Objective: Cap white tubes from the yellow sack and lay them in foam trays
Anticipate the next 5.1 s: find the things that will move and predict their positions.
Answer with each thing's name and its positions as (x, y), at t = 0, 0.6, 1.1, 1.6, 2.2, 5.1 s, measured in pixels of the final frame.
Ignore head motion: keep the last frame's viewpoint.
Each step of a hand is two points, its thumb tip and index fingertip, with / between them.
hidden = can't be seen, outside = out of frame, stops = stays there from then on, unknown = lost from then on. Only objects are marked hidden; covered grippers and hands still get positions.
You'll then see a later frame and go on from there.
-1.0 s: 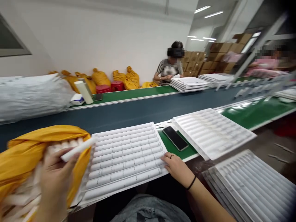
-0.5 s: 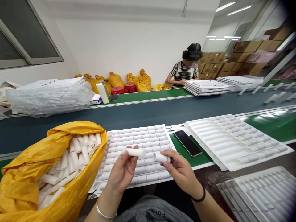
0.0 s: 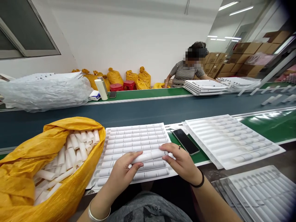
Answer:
white plastic tube: (142, 157) (148, 166) (235, 150) hidden hidden hidden
white tube cap: (160, 153) (158, 162) hidden hidden hidden hidden
white plastic tube: hidden hidden hidden (105, 138) (142, 151) hidden
left hand: (140, 164)/(144, 152) (149, 175)/(152, 159) unknown
right hand: (165, 157)/(160, 150) (155, 168)/(152, 161) (249, 153)/(238, 144) (182, 153)/(177, 149) (165, 156)/(161, 148) (170, 173)/(164, 170)

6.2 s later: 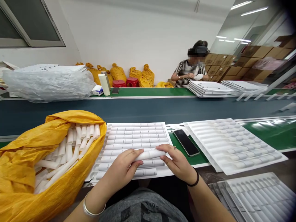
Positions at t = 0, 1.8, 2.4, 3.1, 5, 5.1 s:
white plastic tube: hidden hidden (129, 147) (141, 152) hidden hidden
white tube cap: hidden (165, 149) (166, 145) (156, 150) hidden hidden
right hand: (163, 157)/(157, 149) (170, 150)/(165, 149) (168, 149)/(165, 144) (161, 154)/(157, 146) (168, 146)/(165, 143) (166, 146)/(164, 143)

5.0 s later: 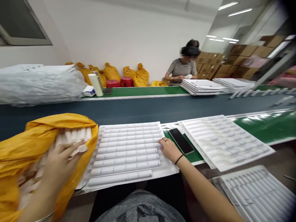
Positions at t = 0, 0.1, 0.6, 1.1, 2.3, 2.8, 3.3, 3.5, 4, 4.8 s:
white plastic tube: hidden (89, 149) (126, 155) (129, 161) (186, 127) hidden hidden hidden hidden hidden
white tube cap: (158, 145) (159, 145) (149, 153) (144, 155) (189, 135) hidden hidden hidden hidden hidden
white plastic tube: hidden hidden hidden hidden hidden hidden (57, 154) (86, 153) (132, 150) (135, 163)
white tube cap: hidden hidden hidden hidden hidden hidden (158, 140) (158, 138) (148, 148) (145, 156)
right hand: (163, 146)/(160, 143) (162, 146)/(159, 144) (151, 158)/(148, 149) (151, 161)/(144, 154) (196, 135)/(191, 131) (182, 136)/(180, 133) (161, 140)/(159, 138) (160, 141)/(159, 139) (152, 153)/(145, 146) (146, 155)/(142, 152)

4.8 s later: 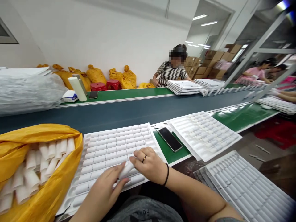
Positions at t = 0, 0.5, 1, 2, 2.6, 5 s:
white plastic tube: (126, 170) (186, 127) hidden hidden hidden hidden
white plastic tube: hidden hidden hidden (83, 148) (116, 161) hidden
white tube cap: hidden hidden (146, 138) (147, 144) (131, 153) hidden
right hand: (137, 160)/(132, 157) (193, 128)/(189, 123) (150, 138)/(147, 137) (148, 148)/(145, 141) (137, 157)/(129, 151) (150, 140)/(149, 136)

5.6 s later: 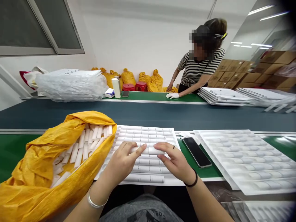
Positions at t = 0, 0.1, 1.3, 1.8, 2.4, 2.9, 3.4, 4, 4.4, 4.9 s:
white plastic tube: hidden hidden hidden hidden (118, 145) (140, 154) (146, 154) (150, 157) (153, 159) (160, 153)
white tube cap: hidden hidden hidden (173, 129) (154, 138) (157, 152) (160, 153) (162, 158) (165, 160) (171, 153)
right hand: (159, 155)/(154, 148) (161, 154)/(156, 147) (215, 132)/(209, 128) (179, 133)/(173, 129) (157, 141)/(154, 135) (162, 158)/(156, 149) (163, 158)/(159, 149) (164, 158)/(159, 155) (167, 164)/(160, 154) (175, 152)/(174, 152)

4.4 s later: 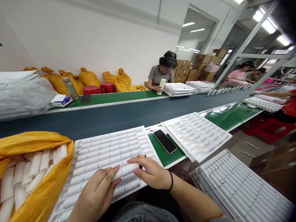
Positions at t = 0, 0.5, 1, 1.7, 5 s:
white plastic tube: (118, 173) (132, 158) hidden hidden hidden
white tube cap: (132, 167) (142, 154) hidden hidden hidden
white plastic tube: hidden hidden hidden (32, 165) (171, 122)
left hand: (116, 180)/(121, 166) (118, 181)/(115, 160) (15, 205)/(12, 198) (44, 165)/(38, 168) unknown
right hand: (134, 171)/(127, 162) (146, 152)/(146, 151) (176, 120)/(174, 120) (142, 132)/(138, 129) (175, 115)/(174, 115)

